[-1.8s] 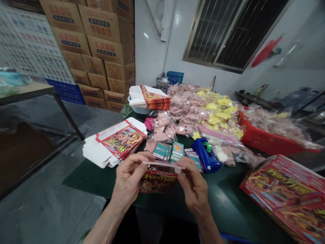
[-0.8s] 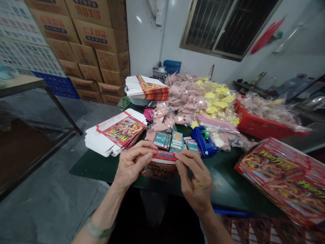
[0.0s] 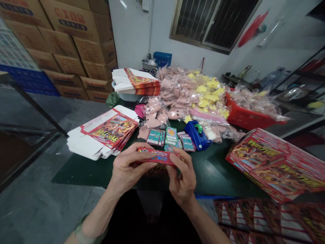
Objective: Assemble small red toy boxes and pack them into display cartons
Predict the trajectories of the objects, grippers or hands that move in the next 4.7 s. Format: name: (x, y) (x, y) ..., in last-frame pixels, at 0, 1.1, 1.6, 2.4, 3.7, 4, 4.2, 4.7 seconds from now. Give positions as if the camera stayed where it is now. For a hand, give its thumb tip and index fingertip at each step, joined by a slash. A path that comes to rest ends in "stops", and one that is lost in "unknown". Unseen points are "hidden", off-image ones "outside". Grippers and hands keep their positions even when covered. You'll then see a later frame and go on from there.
small red toy box: (156, 161) (158, 161) (157, 162) (161, 163) (155, 162) (210, 159) (254, 156) (263, 152)
left hand: (154, 163)/(155, 156) (157, 163)/(156, 155) (157, 162)/(156, 155) (158, 170)/(155, 161) (152, 167)/(160, 156) unknown
right hand: (169, 167)/(169, 158) (207, 133)/(206, 133) (205, 141)/(205, 141) (168, 169)/(166, 181) (160, 190)/(159, 191) (285, 171)/(275, 161) (306, 157)/(306, 148) (304, 159)/(297, 152)

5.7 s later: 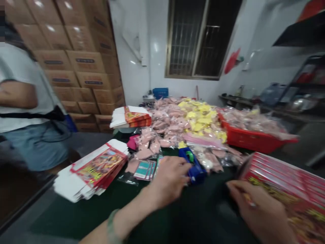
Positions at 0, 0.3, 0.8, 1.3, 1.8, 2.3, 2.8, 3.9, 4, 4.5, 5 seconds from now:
small red toy box: (99, 165) (99, 165) (94, 166) (142, 224) (149, 194) (146, 203) (147, 200) (150, 206) (151, 206) (147, 204) (147, 201)
left hand: (185, 176)/(191, 165) (102, 172)/(98, 158) (102, 175)/(88, 157) (140, 206)/(146, 191) (137, 194)/(141, 186) (131, 203)/(136, 191) (136, 188)/(140, 189) (136, 208)/(149, 199) (135, 214)/(148, 199) (147, 212)/(147, 199) (147, 204)/(146, 196)
right hand: (230, 188)/(228, 184) (125, 155)/(122, 155) (104, 150)/(108, 148) (134, 182)/(136, 186) (163, 185)/(170, 176) (166, 206)/(158, 199) (168, 190)/(162, 184) (168, 202)/(161, 194) (169, 202)/(162, 193) (164, 208)/(164, 190) (162, 203)/(160, 194)

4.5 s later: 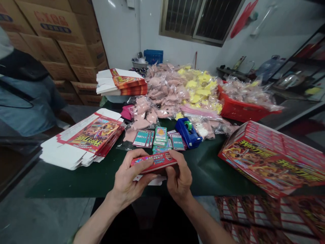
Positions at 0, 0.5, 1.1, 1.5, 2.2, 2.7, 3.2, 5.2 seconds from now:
small red toy box: (154, 165) (154, 163) (140, 161) (140, 163) (141, 163) (137, 164) (144, 162) hidden
left hand: (153, 171)/(154, 161) (152, 166)/(152, 159) (138, 159)/(130, 148) (139, 161)/(131, 151) (137, 159)/(129, 149) (136, 166)/(132, 156) (132, 169)/(142, 159) unknown
right hand: (170, 167)/(170, 153) (168, 164)/(168, 156) (199, 132)/(200, 136) (198, 129)/(198, 130) (191, 153)/(191, 158) (141, 163)/(141, 177) (137, 170)/(140, 185) (197, 95)/(200, 92)

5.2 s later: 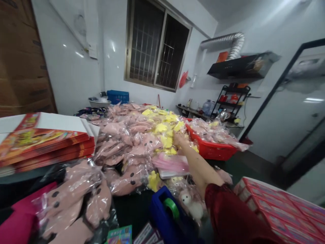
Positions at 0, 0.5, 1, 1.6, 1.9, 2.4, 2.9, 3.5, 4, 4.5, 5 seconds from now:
bagged yellow plush toy: hidden (187, 129) (171, 193) hidden hidden hidden hidden hidden hidden hidden hidden
right hand: (172, 139)/(173, 136) (179, 130)/(180, 128) (176, 189)/(160, 183) unknown

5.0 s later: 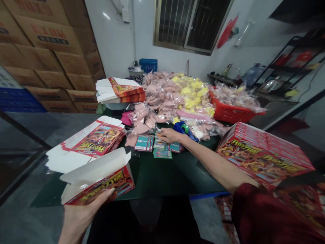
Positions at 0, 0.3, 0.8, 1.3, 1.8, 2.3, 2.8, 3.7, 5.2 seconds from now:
small red toy box: (105, 182) (101, 183) (134, 180) (138, 182) (140, 169) (141, 166) (139, 174) (137, 175) (133, 179)
colorful trading cards: (160, 138) (159, 137) (180, 139) (140, 174) hidden hidden hidden hidden hidden
right hand: (159, 139)/(162, 139) (159, 140)/(158, 141) (184, 132)/(184, 122) (149, 177)/(142, 164) (158, 166)/(165, 151) (157, 164)/(153, 157) (159, 162)/(156, 152) (156, 167)/(150, 161) (152, 170)/(147, 171)

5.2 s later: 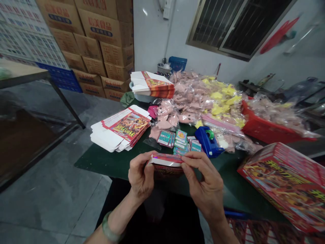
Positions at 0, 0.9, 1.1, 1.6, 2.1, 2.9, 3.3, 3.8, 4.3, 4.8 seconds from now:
small red toy box: (167, 166) (167, 166) (168, 166) (166, 163) (168, 163) (163, 158) (164, 157) (163, 155) stops
left hand: (149, 165)/(148, 157) (155, 160)/(151, 153) (153, 160)/(159, 157) (150, 162)/(157, 158) (166, 166)/(162, 155) (165, 159)/(161, 150) (163, 157)/(156, 145) (162, 157)/(155, 145) (163, 154)/(156, 144) (163, 152)/(155, 143)
right hand: (186, 164)/(182, 163) (185, 168)/(181, 161) (182, 172)/(180, 161) (176, 172)/(179, 158) (179, 168)/(179, 163) (199, 158)/(206, 146) unknown

